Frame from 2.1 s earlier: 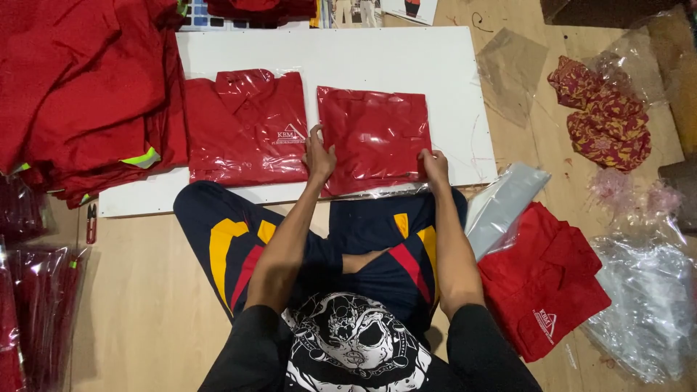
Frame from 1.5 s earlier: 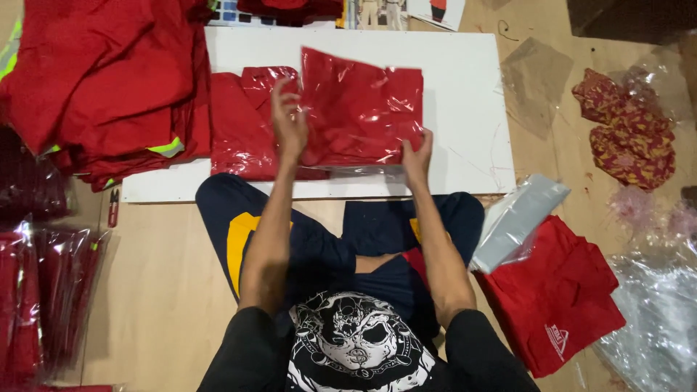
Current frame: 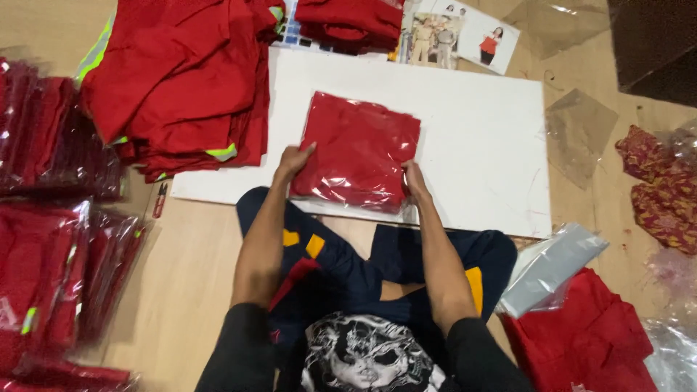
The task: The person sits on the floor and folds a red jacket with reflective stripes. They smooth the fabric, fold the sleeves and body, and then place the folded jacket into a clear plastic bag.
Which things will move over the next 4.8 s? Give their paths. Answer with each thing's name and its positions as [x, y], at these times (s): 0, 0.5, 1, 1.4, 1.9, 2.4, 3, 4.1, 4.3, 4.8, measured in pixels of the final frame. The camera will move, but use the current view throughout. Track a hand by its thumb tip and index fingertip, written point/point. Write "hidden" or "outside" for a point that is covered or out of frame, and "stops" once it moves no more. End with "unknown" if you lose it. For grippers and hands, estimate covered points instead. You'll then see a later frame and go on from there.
plain red garment in clear bag: [356, 152] [277, 174] [203, 259] [191, 268] [194, 277] [183, 283] stops
red jacket with reflective stripes: [180, 65] [180, 65] [180, 65] [180, 65] [180, 65] [180, 65] [159, 48] [244, 102] [287, 109] [391, 132]
left hand: [320, 143]/[308, 151] [210, 142]/[195, 132] [148, 248]/[132, 240] [170, 228]/[136, 227] [194, 215]/[185, 209] [215, 138]/[214, 127] [236, 108]/[240, 106] [307, 142]/[308, 133] [334, 170]/[310, 134] [402, 169]/[395, 160]
right hand: [399, 160]/[400, 161] [329, 180]/[334, 180] [239, 292]/[255, 280] [240, 238]/[232, 225] [239, 247]/[227, 223] [223, 184]/[227, 175] [244, 104]/[248, 91] [325, 142]/[335, 144] [361, 143]/[366, 134] [428, 150]/[443, 170]

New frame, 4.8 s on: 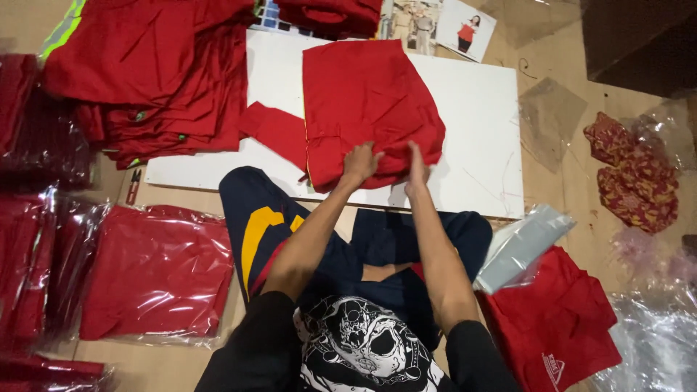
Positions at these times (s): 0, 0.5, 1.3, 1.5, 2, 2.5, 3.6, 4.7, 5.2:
red jacket with reflective stripes: [368, 111] [367, 116] [379, 155] [376, 131] [371, 123] [396, 131] [423, 131] [391, 139] [388, 143]
left hand: [381, 154]/[374, 145] [342, 156]/[328, 146] [332, 164]/[315, 157] [332, 135]/[325, 127] [322, 132]/[323, 130] [299, 133]/[294, 123] [355, 136]/[365, 123] [332, 105]/[316, 69] [318, 166]/[315, 127]
right hand: [406, 132]/[421, 153] [359, 173]/[397, 167] [391, 182]/[425, 163] [399, 153]/[416, 126] [363, 159]/[364, 155] [511, 177]/[529, 185] [412, 155]/[414, 150] [441, 135]/[445, 123] [363, 169]/[365, 158]

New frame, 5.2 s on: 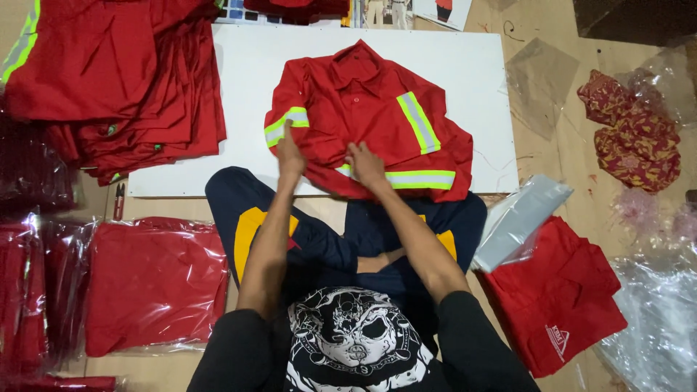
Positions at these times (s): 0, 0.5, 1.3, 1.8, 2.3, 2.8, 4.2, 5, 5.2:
red jacket with reflective stripes: [368, 128] [360, 122] [356, 134] [354, 153] [356, 156] stops
left hand: [298, 160]/[290, 120] [245, 123]/[240, 104] [325, 185]/[321, 168] [329, 173]/[327, 176] [351, 153]/[353, 154] [328, 132]/[335, 126] [341, 151]/[349, 144] [321, 159]/[317, 139] [324, 144]/[317, 146]
right hand: [346, 158]/[347, 147] [487, 126]/[506, 136] [399, 137]/[406, 143] [365, 159]/[376, 159] [358, 116]/[373, 94] [383, 143]/[383, 134] [377, 154]/[388, 136] [385, 160]/[393, 147] [384, 146]/[393, 147]

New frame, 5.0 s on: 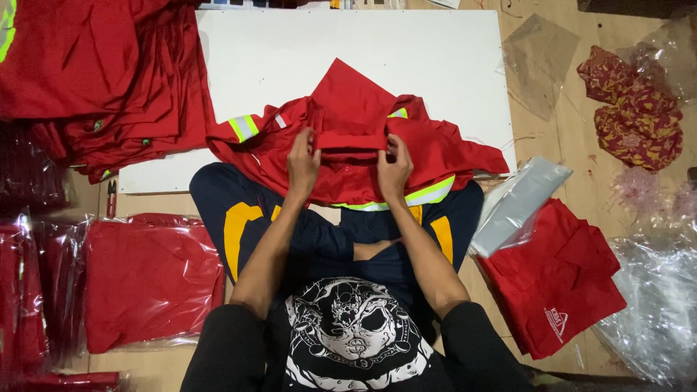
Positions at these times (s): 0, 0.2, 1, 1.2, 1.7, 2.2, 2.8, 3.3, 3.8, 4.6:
red jacket with reflective stripes: [351, 149] [350, 149] [349, 148] [349, 148] [350, 148] [351, 144] [350, 143] [347, 153] [344, 119] [356, 108]
left hand: [317, 150]/[312, 129] [320, 135]/[312, 137] [329, 134]/[311, 132] [332, 140]/[313, 133] [335, 140]/[351, 104] [310, 127]/[308, 136] [365, 143]/[366, 104] [297, 167]/[328, 168] [277, 114]/[313, 105] [283, 146]/[279, 102]
right hand: [382, 149]/[389, 135] [380, 134]/[390, 136] [374, 140]/[383, 141] [367, 144]/[382, 142] [347, 159]/[354, 153] [403, 135]/[409, 122] [378, 138]/[374, 118] [380, 164]/[406, 111] [436, 105]/[447, 98] [419, 148]/[432, 142]

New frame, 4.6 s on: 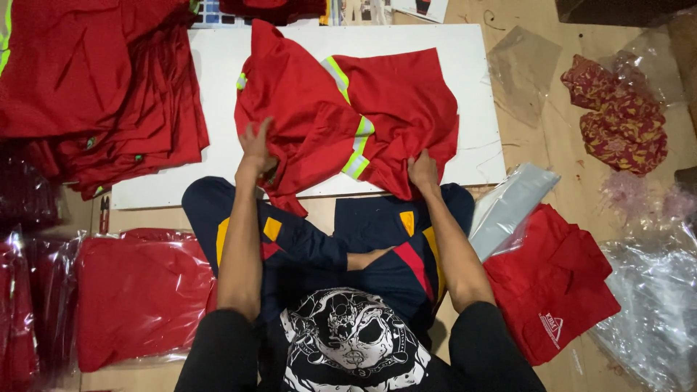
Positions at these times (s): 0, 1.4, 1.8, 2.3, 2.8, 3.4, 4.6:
red jacket with reflective stripes: [346, 120] [371, 139] [352, 133] [351, 136] [342, 128] [339, 110] [345, 118]
left hand: [276, 159]/[271, 117] [310, 0]/outside [301, 96]/[283, 76] [281, 167]/[271, 147] [258, 132]/[228, 132] [253, 108]/[214, 73] [268, 149]/[259, 117]
right hand: [410, 157]/[423, 151] [360, 172]/[360, 158] [348, 165]/[347, 147] [411, 162]/[426, 150] [435, 143]/[463, 148] [447, 113]/[459, 111] [448, 146]/[467, 151]

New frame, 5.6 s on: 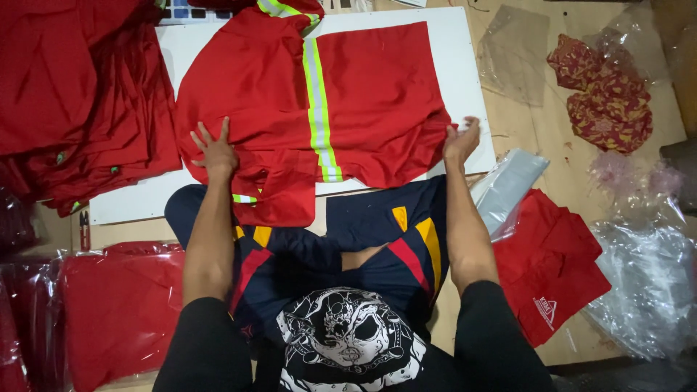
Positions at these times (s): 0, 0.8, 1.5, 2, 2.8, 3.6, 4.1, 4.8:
red jacket with reflective stripes: [316, 111] [318, 109] [314, 111] [326, 118] [325, 122] [322, 110] [321, 99] [322, 112]
left hand: [233, 146]/[227, 119] [222, 161]/[221, 119] [307, 205]/[307, 156] [283, 206]/[297, 192] [228, 147]/[201, 154] [216, 142]/[200, 158] [222, 161]/[217, 140] [275, 100]/[272, 86]
right hand: [448, 129]/[464, 120] [467, 165]/[477, 170] [412, 128]/[426, 126] [438, 131]/[465, 129] [431, 137]/[448, 145] [432, 153]/[456, 155] [435, 134]/[451, 131] [397, 107]/[401, 88]

